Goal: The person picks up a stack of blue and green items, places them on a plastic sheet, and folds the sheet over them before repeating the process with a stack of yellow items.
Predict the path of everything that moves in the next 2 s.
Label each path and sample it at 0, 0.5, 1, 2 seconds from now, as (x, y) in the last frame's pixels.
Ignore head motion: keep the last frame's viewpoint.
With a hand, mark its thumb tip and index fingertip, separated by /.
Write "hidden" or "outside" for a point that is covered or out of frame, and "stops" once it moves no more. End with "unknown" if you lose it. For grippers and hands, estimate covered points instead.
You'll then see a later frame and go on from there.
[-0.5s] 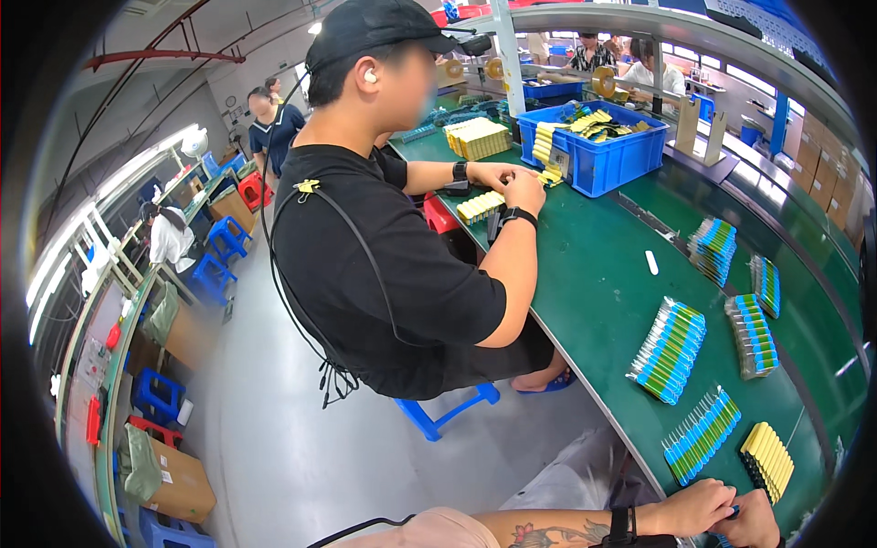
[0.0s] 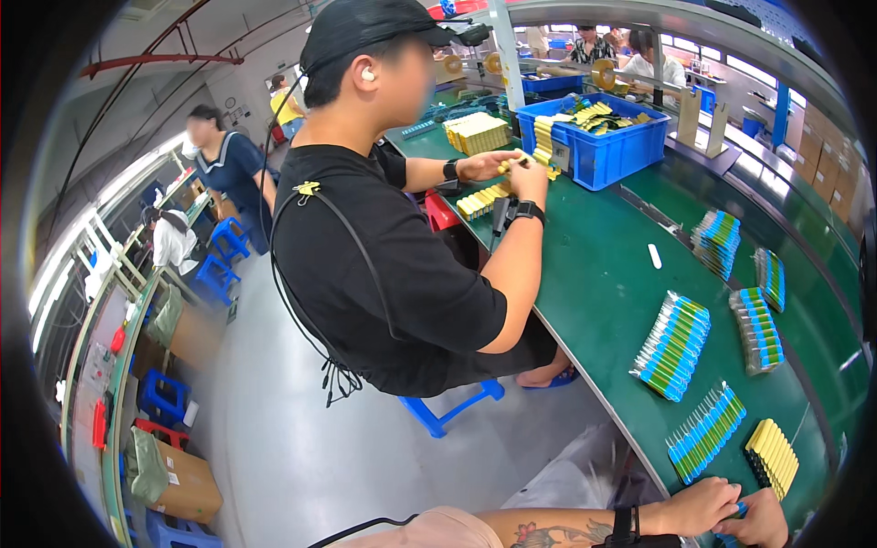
right hand: (724, 526)/(727, 525) (715, 544)/(733, 532) outside/(737, 546) (734, 530)/(740, 545)

